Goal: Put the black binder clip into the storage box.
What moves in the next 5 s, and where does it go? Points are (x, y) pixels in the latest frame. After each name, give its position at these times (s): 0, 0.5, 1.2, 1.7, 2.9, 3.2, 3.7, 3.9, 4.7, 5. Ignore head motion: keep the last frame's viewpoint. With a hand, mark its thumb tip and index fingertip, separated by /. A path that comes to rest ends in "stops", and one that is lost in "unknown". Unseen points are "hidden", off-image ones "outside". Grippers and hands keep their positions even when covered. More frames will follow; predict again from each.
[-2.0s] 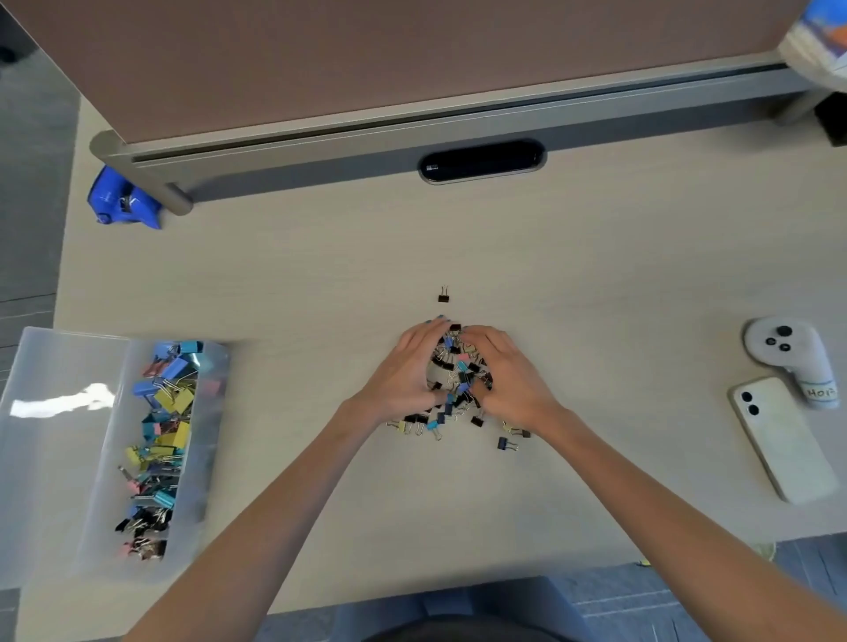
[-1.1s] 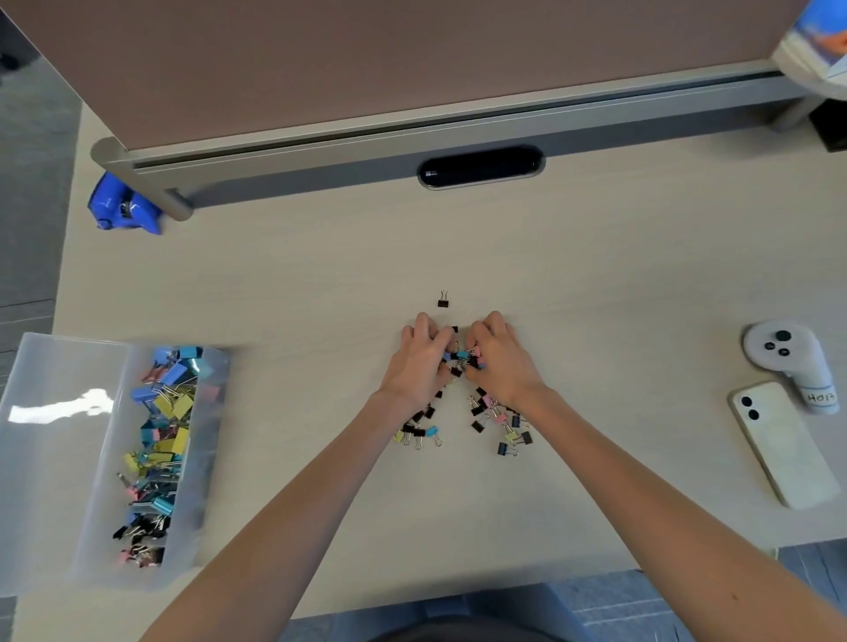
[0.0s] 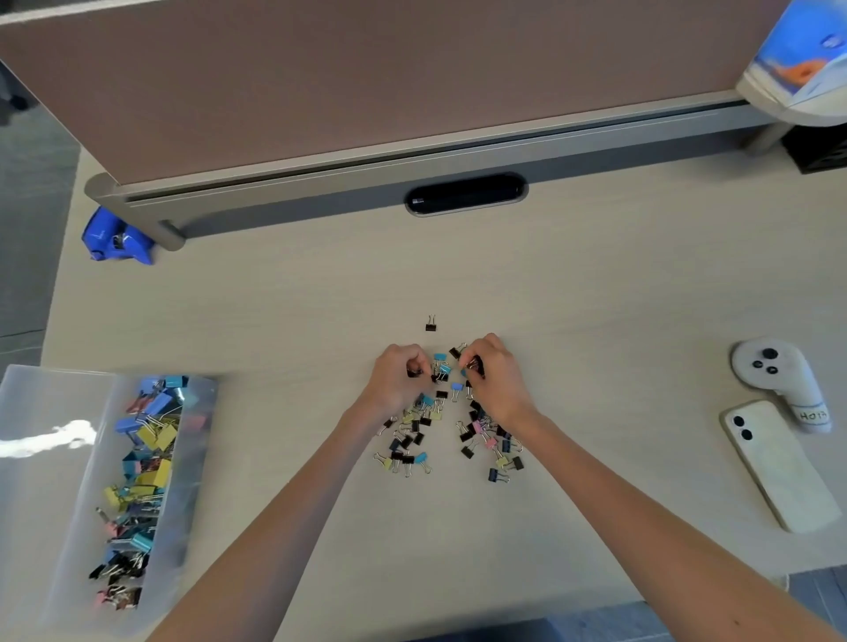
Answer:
handful of mixed binder clips: (413, 367) (356, 378) (120, 500) (70, 600) (63, 606) hidden hidden hidden hidden hidden
handful of mostly black binder clips: (475, 365) (425, 373) (215, 467) (154, 528) (110, 600) hidden hidden hidden hidden hidden
left hand: (420, 382)/(428, 376) (373, 388)/(374, 388) (151, 505)/(141, 511) (97, 606)/(89, 612) (30, 621)/(60, 604) (43, 612)/(57, 609) (177, 544)/(183, 540) (257, 506)/(262, 504) (436, 474)/(411, 417) (448, 439)/(434, 386)
right hand: (473, 369)/(461, 365) (415, 380)/(407, 377) (214, 478)/(190, 483) (149, 535)/(124, 542) (114, 609)/(99, 604) (127, 599)/(104, 598) (224, 531)/(211, 525) (298, 494)/(292, 488) (489, 497)/(532, 411) (468, 459)/(502, 387)

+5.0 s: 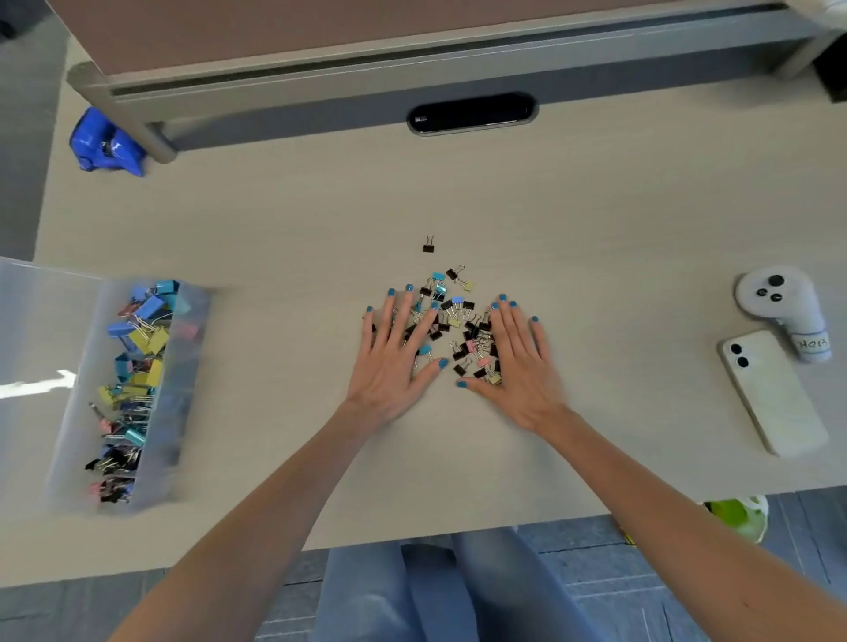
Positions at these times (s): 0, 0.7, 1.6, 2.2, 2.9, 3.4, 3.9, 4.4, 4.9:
pile of small binder clips: (450, 328) (448, 315) (451, 304) (455, 318) stops
handful of black, teal and yellow binder clips: hidden (415, 318) (413, 315) (387, 328) (310, 365) (146, 440) outside outside outside
handful of black and pink binder clips: hidden (485, 323) (485, 311) (489, 319) (414, 344) (247, 399) (121, 458) (90, 486) (85, 500)
left hand: (440, 357)/(429, 305) (445, 320)/(426, 308) (421, 304)/(414, 312) (408, 303)/(401, 317) (321, 341)/(343, 340) (154, 415)/(187, 410) (1, 481)/(41, 473) outside/(10, 485) outside/(15, 490)
right hand: (460, 377)/(498, 308) (467, 319)/(489, 308) (475, 300)/(488, 304) (472, 292)/(484, 305) (398, 327)/(377, 331) (227, 382)/(193, 402) (92, 446)/(72, 469) (72, 491)/(52, 495) (85, 478)/(108, 479)

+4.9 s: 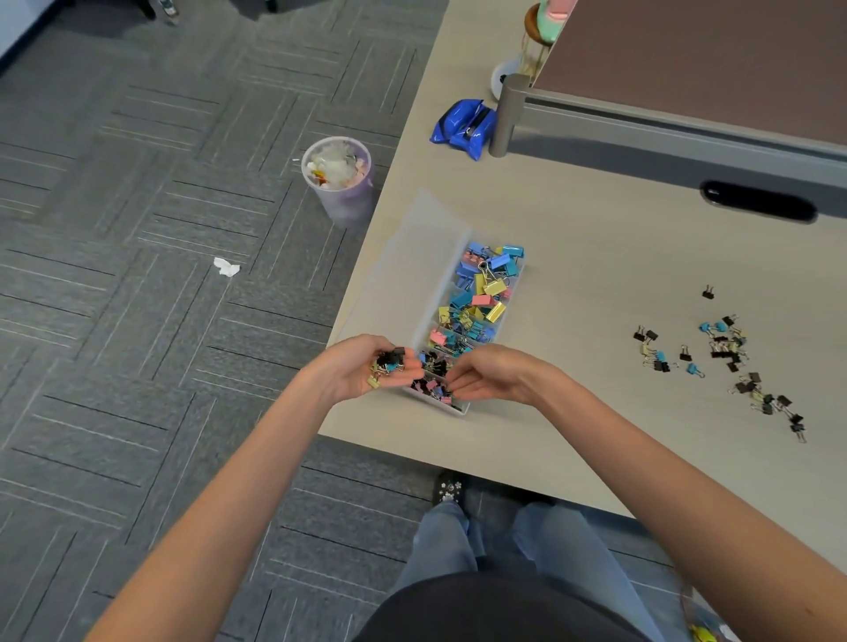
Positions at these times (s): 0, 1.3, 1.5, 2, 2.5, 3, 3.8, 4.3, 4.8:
pile of small binder clips: (724, 360) (724, 360) (724, 360) (724, 360) (724, 360) (710, 355) (736, 370) (745, 377) (724, 368)
handful of black, teal and yellow binder clips: (388, 363) (437, 386) (437, 386) hidden hidden hidden hidden hidden hidden
left hand: (395, 354)/(413, 360) (434, 373)/(448, 369) (425, 366)/(446, 367) (510, 344)/(520, 343) (639, 348)/(651, 350) (686, 369)/(673, 325) (730, 379)/(730, 329) (730, 370)/(739, 345) (709, 381)/(714, 330)
right hand: (455, 371)/(447, 380) (499, 360)/(481, 364) (497, 358)/(479, 364) (557, 350)/(537, 351) (698, 365)/(682, 360) (747, 330)/(732, 316) (768, 389)/(790, 349) (749, 400)/(789, 367) (732, 393)/(774, 344)

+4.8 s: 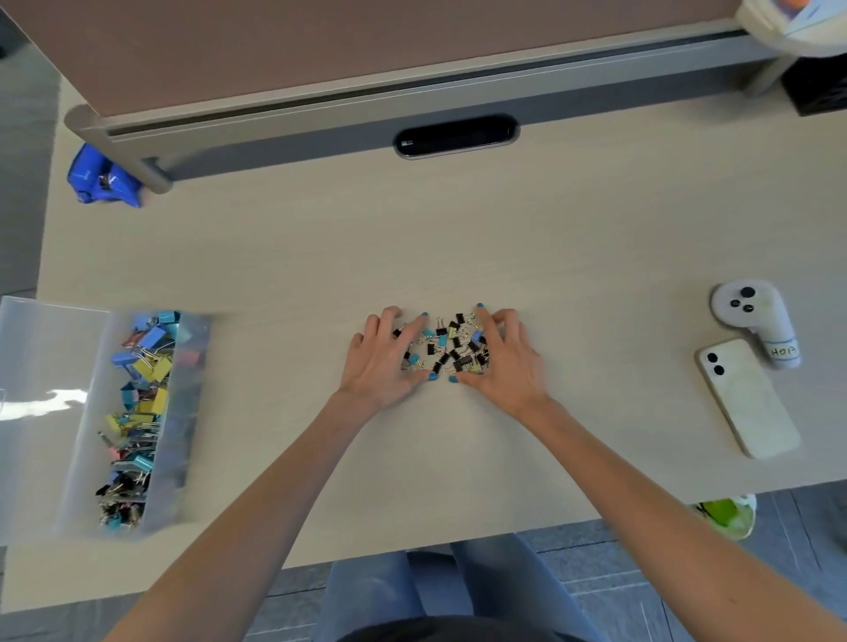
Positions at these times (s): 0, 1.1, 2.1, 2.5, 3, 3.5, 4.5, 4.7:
pile of small binder clips: (447, 347) (443, 331) (437, 339) (439, 340) (439, 340) (442, 340) (439, 326) (437, 324)
small handful of mixed binder clips: hidden hidden (410, 322) (393, 321) (390, 333) (380, 364) (391, 349) (390, 348)
small handful of black and blue binder clips: hidden hidden (466, 324) (478, 317) (477, 327) (486, 329) (479, 343) (478, 342)
left hand: (429, 370)/(421, 312) (424, 341)/(414, 311) (416, 320)/(419, 324) (390, 320)/(393, 311) (387, 324)/(394, 321) (421, 354)/(377, 351) (421, 339)/(394, 340) (418, 337)/(395, 342)
right hand: (453, 374)/(481, 304) (459, 334)/(459, 307) (456, 340)/(459, 312) (463, 329)/(473, 319) (481, 329)/(468, 318) (469, 312)/(486, 341) (453, 349)/(475, 332) (454, 344)/(474, 328)

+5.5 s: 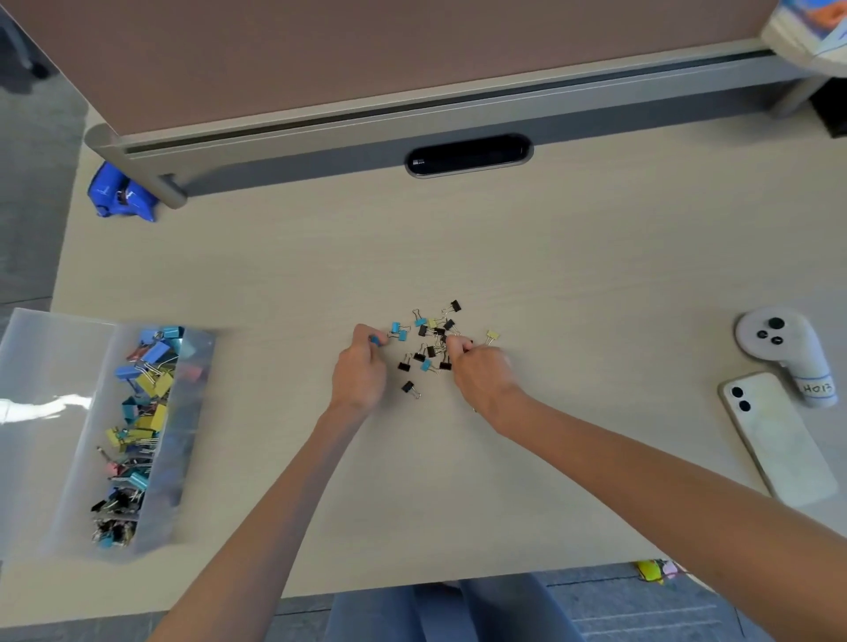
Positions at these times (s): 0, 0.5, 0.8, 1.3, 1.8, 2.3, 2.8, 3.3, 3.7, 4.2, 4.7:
small handful of mixed binder clips: (369, 357) (382, 379) (389, 379) (389, 380) (393, 377) (395, 379) (407, 363) (401, 357) (406, 365) (372, 370) (185, 422)
small handful of black and blue binder clips: (466, 357) (470, 358) (473, 359) (474, 348) (473, 367) (469, 379) (479, 377) (484, 375) (487, 377) (446, 378) (257, 420)
left hand: (368, 352)/(383, 343) (418, 381)/(390, 361) (408, 374)/(390, 370) (398, 392)/(405, 370) (428, 373)/(403, 359) (411, 366)/(399, 366) (424, 350)/(411, 342) (432, 348)/(396, 343) (400, 367)/(405, 366) (389, 349)/(372, 361) (204, 402)/(197, 424)
right hand: (486, 362)/(464, 347) (493, 388)/(476, 359) (495, 357)/(479, 357) (457, 334)/(473, 339) (463, 346)/(475, 361) (463, 361)/(475, 374) (474, 362)/(483, 377) (482, 360)/(492, 377) (488, 364)/(498, 379) (441, 361)/(450, 377) (250, 399)/(258, 421)

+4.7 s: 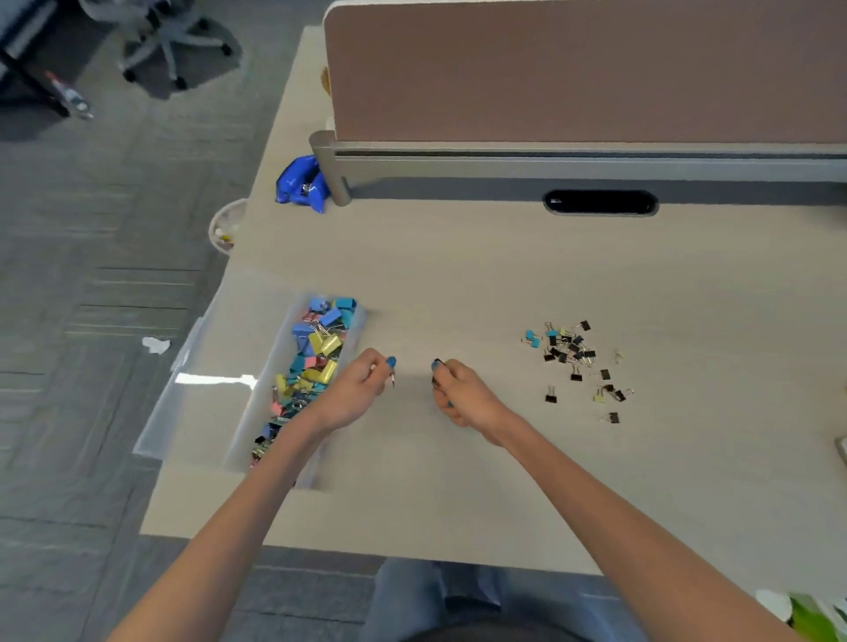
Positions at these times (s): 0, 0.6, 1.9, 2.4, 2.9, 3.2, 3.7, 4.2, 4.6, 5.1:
pile of small binder clips: (574, 357) (574, 357) (574, 357) (574, 357) (574, 357) (574, 357) (574, 357) (574, 357) (586, 361) (595, 354)
small handful of mixed binder clips: (379, 372) (231, 443) (250, 448) (274, 465) (282, 472) hidden hidden hidden hidden hidden
small handful of black and blue binder clips: (443, 381) (280, 451) (281, 464) (281, 476) hidden hidden hidden hidden hidden hidden
left hand: (391, 360)/(385, 377) (249, 428)/(244, 436) (242, 441)/(259, 442) (268, 460)/(288, 453) (278, 463)/(290, 450) (320, 437)/(329, 429) (471, 391)/(483, 387) (576, 413)/(558, 337) (582, 395)/(570, 328) (599, 368)/(599, 326)
right hand: (434, 364)/(445, 382) (261, 451)/(282, 429) (306, 459)/(281, 455) (327, 447)/(299, 440) (347, 453)/(322, 449) (375, 440)/(355, 432) (537, 405)/(521, 395) (601, 416)/(636, 359) (600, 405)/(627, 348) (625, 382)/(644, 339)

